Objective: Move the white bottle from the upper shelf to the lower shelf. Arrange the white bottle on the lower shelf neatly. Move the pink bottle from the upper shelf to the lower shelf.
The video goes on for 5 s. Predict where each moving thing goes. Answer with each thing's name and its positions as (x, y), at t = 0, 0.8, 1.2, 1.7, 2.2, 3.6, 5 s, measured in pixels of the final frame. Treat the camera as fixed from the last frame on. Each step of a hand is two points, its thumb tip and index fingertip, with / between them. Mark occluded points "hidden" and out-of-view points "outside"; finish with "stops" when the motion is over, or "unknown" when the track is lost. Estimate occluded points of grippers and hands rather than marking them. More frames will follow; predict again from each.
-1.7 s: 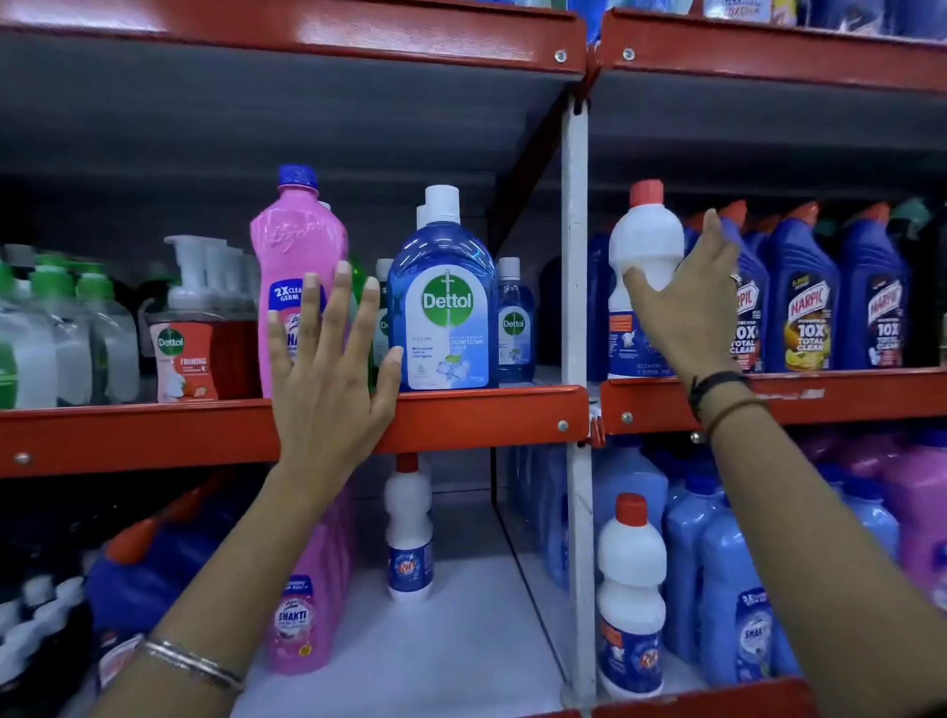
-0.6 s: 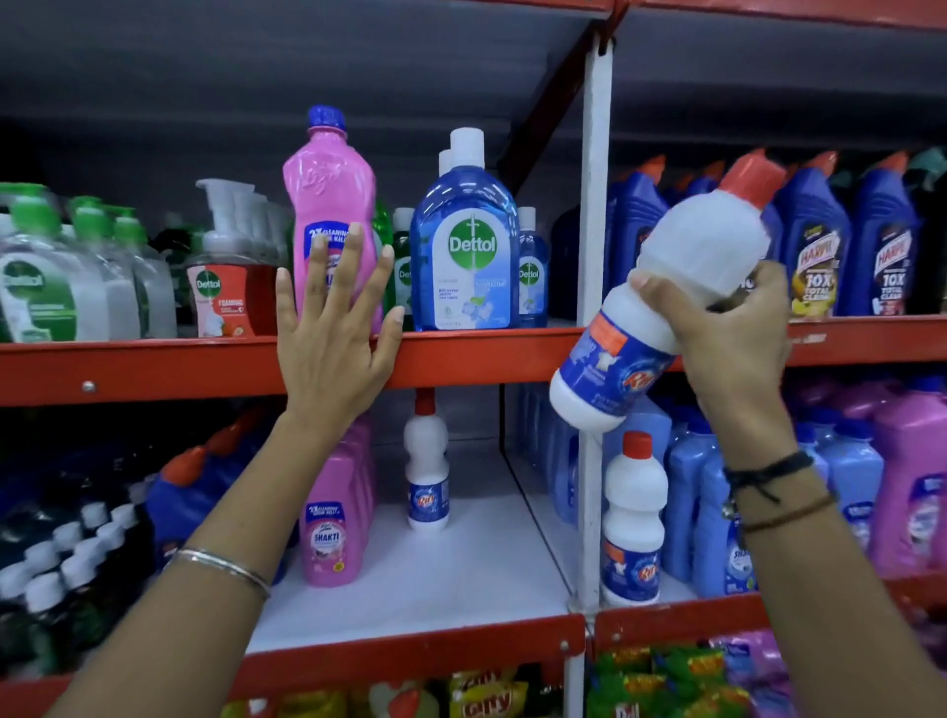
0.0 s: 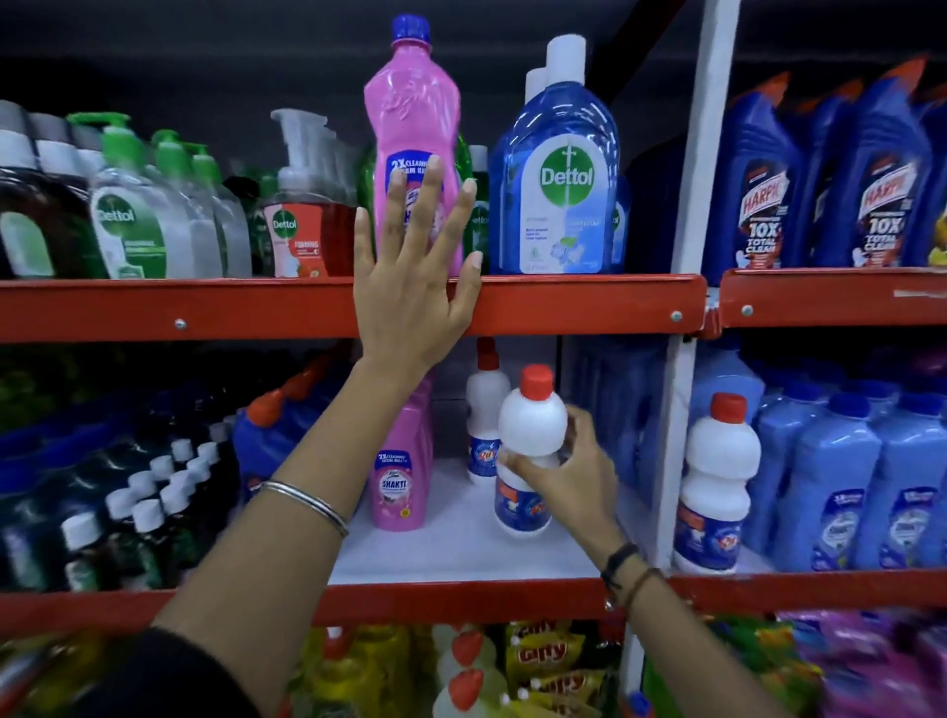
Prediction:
white bottle with red cap: (530, 450) (485, 439) (475, 430) stops
white bottle with red cap: (716, 483) (716, 483) (716, 483) (717, 483) (756, 455) (489, 476) (487, 477)
pink bottle with blue cap: (413, 141) (413, 141) (413, 141) (413, 141) (413, 141) (413, 141) (475, 102)
left hand: (471, 252)/(458, 180) (471, 254)/(459, 182) (471, 254)/(458, 183) (472, 253)/(460, 181) (470, 252)/(455, 179) (469, 255)/(448, 178) (328, 260)/(296, 183)
right hand: (502, 454)/(550, 407) (459, 432)/(514, 421) (496, 443)/(540, 425) (694, 485)/(741, 462) (712, 449)/(798, 430) (469, 480)/(523, 443) (372, 156)/(512, 131)

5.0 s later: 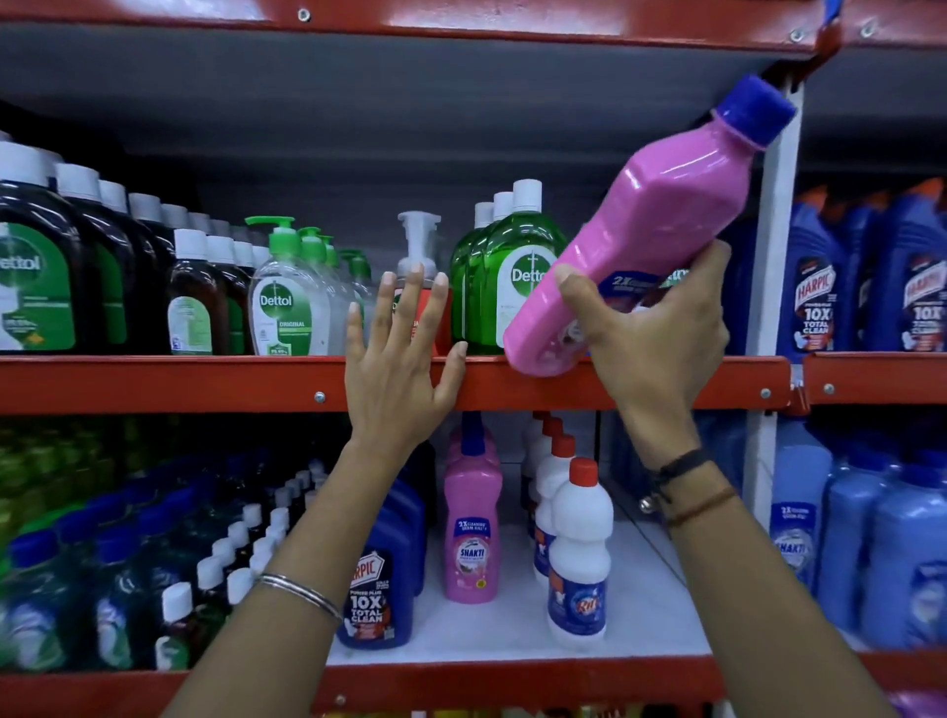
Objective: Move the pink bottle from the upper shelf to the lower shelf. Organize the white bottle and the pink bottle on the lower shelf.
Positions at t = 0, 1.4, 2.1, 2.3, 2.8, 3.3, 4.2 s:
pink bottle with blue cap: (648, 229) (475, 543) stops
left hand: (458, 341)/(434, 275) (447, 357)/(428, 302) (557, 563)/(556, 530) (543, 562)/(538, 535) (528, 556)/(544, 535) (529, 556)/(544, 539) (446, 568)/(445, 525)
right hand: (561, 269)/(659, 246) (437, 555)/(502, 540) (645, 562)/(616, 550) (643, 563)/(603, 551) (647, 550)/(594, 552) (651, 552)/(596, 552) (539, 565)/(504, 554)

